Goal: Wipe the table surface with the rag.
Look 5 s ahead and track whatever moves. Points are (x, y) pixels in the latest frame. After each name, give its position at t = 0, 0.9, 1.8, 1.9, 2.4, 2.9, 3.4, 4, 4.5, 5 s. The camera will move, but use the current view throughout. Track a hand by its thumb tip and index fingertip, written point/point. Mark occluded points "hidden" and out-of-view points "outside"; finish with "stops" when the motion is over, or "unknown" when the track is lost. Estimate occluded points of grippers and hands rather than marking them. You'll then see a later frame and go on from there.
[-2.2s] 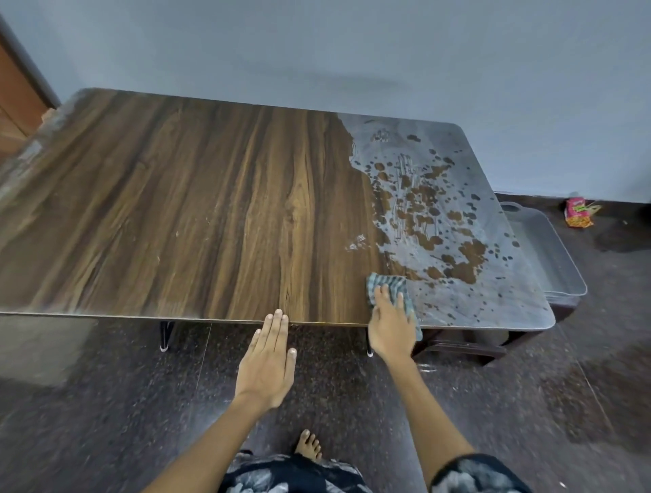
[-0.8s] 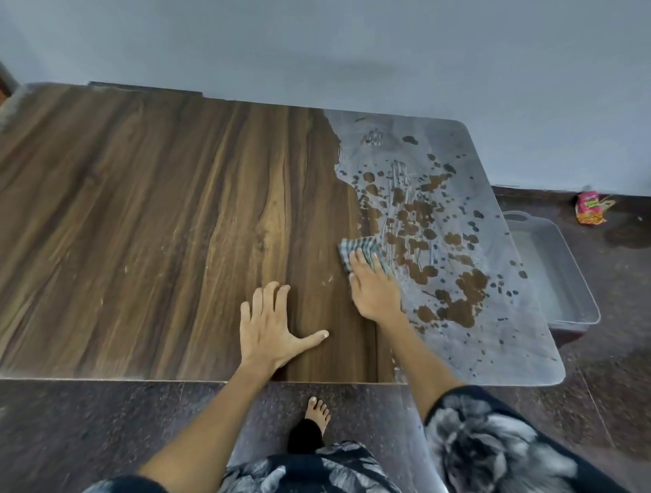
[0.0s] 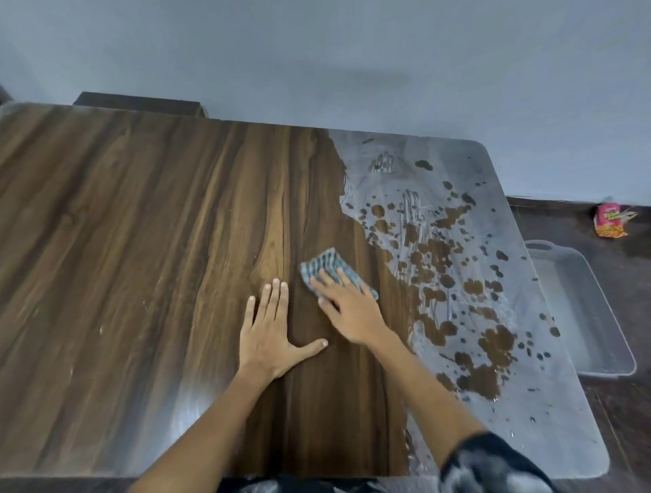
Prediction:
blue checkered rag: (334, 274) (368, 201) (341, 165) (337, 182) (354, 144) (358, 134) (357, 134) (374, 158) (335, 221) (318, 150)
left hand: (327, 337)/(282, 282) (338, 267)/(304, 203) (325, 212)/(294, 188) (326, 204)/(293, 181) (325, 167)/(293, 149) (326, 165)/(294, 148) (331, 166)/(299, 147) (324, 165)/(311, 161) (283, 201)/(255, 195) (279, 228)/(258, 221)
right hand: (321, 296)/(312, 274) (362, 210)/(360, 193) (331, 177)/(327, 160) (333, 196)/(325, 179) (339, 150)/(342, 137) (346, 138)/(350, 125) (349, 141)/(352, 128) (369, 166)/(370, 151) (331, 246)/(319, 227) (305, 157)/(306, 142)

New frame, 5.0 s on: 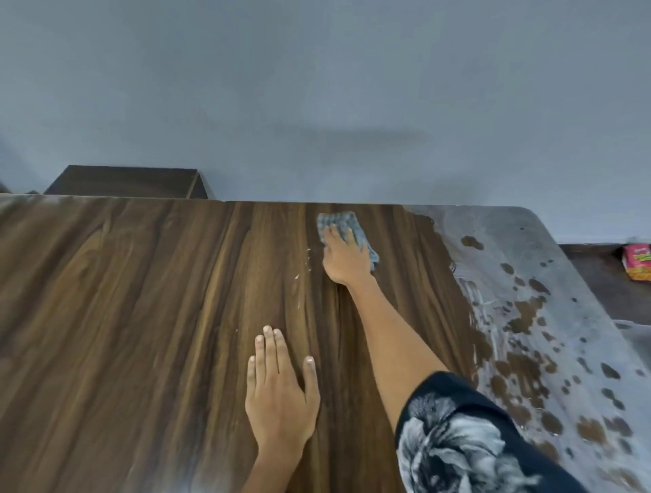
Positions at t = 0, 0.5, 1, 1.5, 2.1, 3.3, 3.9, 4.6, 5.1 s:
blue checkered rag: (344, 235) (366, 324) (251, 346) (371, 311) (353, 488) outside outside outside outside
left hand: (305, 357)/(274, 340) (295, 379)/(258, 360) (254, 394)/(221, 372) (233, 443)/(215, 403) outside/(188, 463) outside outside outside outside
right hand: (329, 246)/(328, 224) (364, 339)/(352, 312) (245, 377)/(226, 349) (354, 322)/(355, 295) outside/(334, 484) outside outside outside outside

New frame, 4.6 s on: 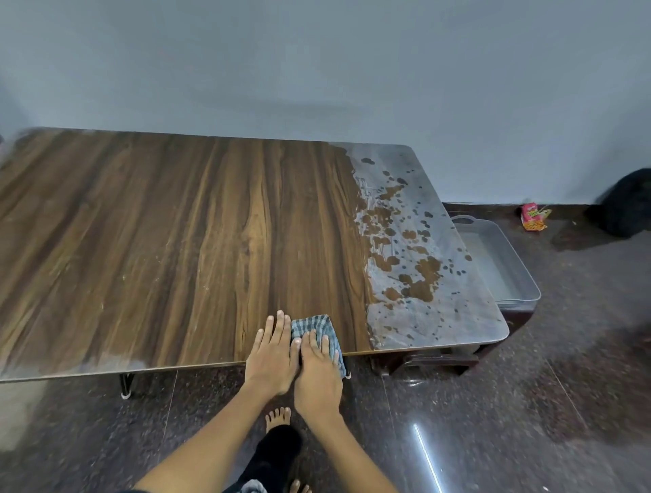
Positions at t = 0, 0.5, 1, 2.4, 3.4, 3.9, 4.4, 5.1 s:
blue checkered rag: (317, 340) (335, 313) (347, 292) (330, 264) (341, 207) (332, 177) (341, 154) (326, 157)
left hand: (299, 334)/(283, 310) (339, 307)/(321, 284) (324, 277)/(328, 264) (307, 215)/(299, 208) (316, 194)/(304, 188) (313, 176)/(307, 163) (314, 163)/(308, 152) (314, 161)/(307, 153)
right hand: (306, 350)/(311, 324) (339, 320)/(331, 309) (331, 300)/(335, 281) (335, 268)/(316, 262) (339, 210)/(337, 202) (330, 178)/(330, 170) (335, 152)/(341, 144) (323, 157)/(322, 150)

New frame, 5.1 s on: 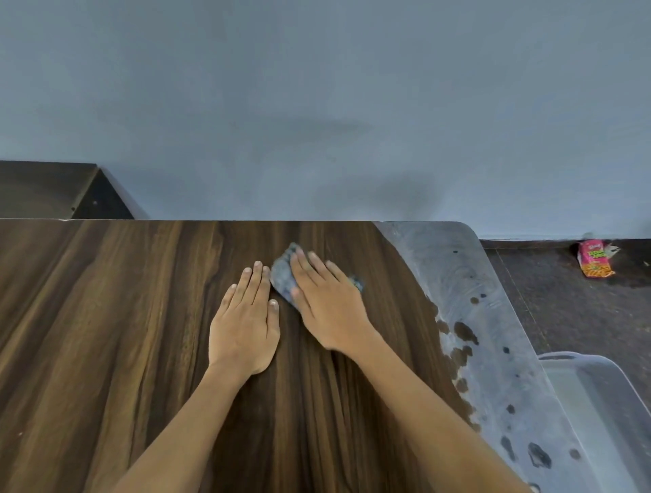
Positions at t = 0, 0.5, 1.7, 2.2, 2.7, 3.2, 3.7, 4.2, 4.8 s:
blue checkered rag: (303, 276) (312, 285) (306, 256) (336, 379) (84, 461) (342, 371) outside outside (215, 422)
left hand: (274, 300)/(264, 264) (260, 300)/(257, 273) (204, 400)/(192, 366) (149, 458)/(128, 426) outside outside outside outside outside
right hand: (295, 283)/(296, 256) (305, 292)/(311, 262) (291, 255)/(312, 232) (325, 389)/(336, 348) (76, 486)/(63, 438) (322, 368)/(345, 335) outside outside (190, 455)/(219, 396)

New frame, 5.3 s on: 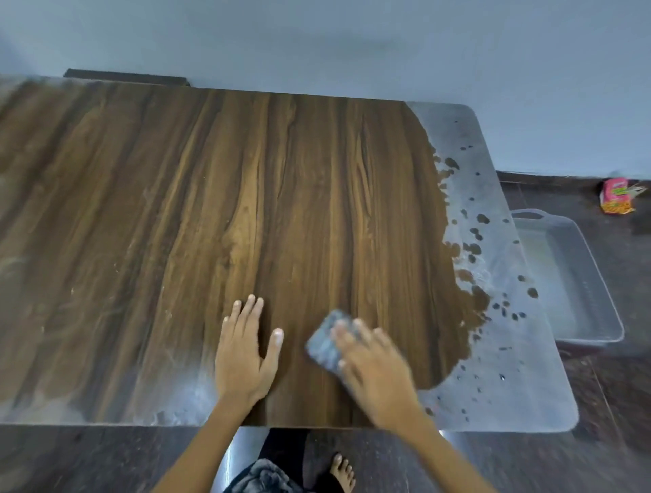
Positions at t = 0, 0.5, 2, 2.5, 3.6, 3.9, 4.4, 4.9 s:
blue checkered rag: (341, 344) (299, 356) (451, 432) (460, 369) (416, 109) (431, 133) (417, 150) (424, 192)
left hand: (276, 327)/(258, 297) (248, 351)/(244, 322) (379, 429)/(388, 393) (410, 339)/(416, 326) (393, 135)/(381, 129) (392, 133)/(380, 125) (384, 141)/(370, 134) (383, 154)/(367, 140)
right hand: (345, 360)/(335, 331) (298, 377)/(293, 347) (451, 444)/(450, 413) (436, 360)/(456, 348) (400, 107)/(412, 91) (425, 135)/(430, 122) (414, 157)/(413, 144) (419, 200)/(418, 185)

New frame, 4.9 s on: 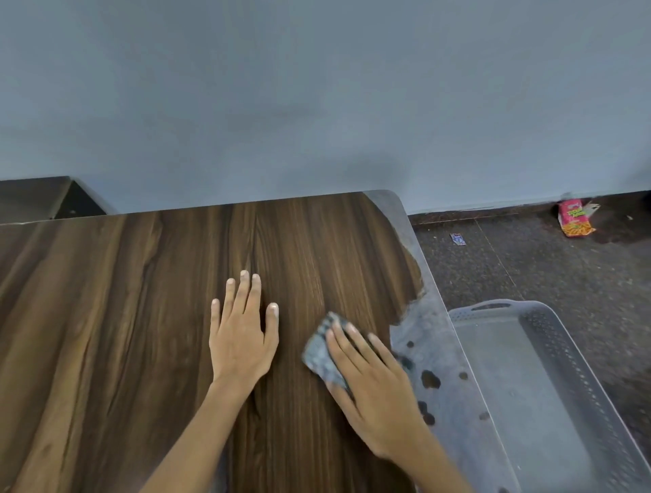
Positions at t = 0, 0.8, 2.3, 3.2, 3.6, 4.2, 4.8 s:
blue checkered rag: (338, 354) (418, 418) outside outside outside outside outside
left hand: (271, 303)/(252, 275) (258, 384)/(240, 347) outside/(213, 489) outside outside outside outside
right hand: (329, 375)/(330, 338) (407, 440)/(419, 395) outside outside outside outside outside

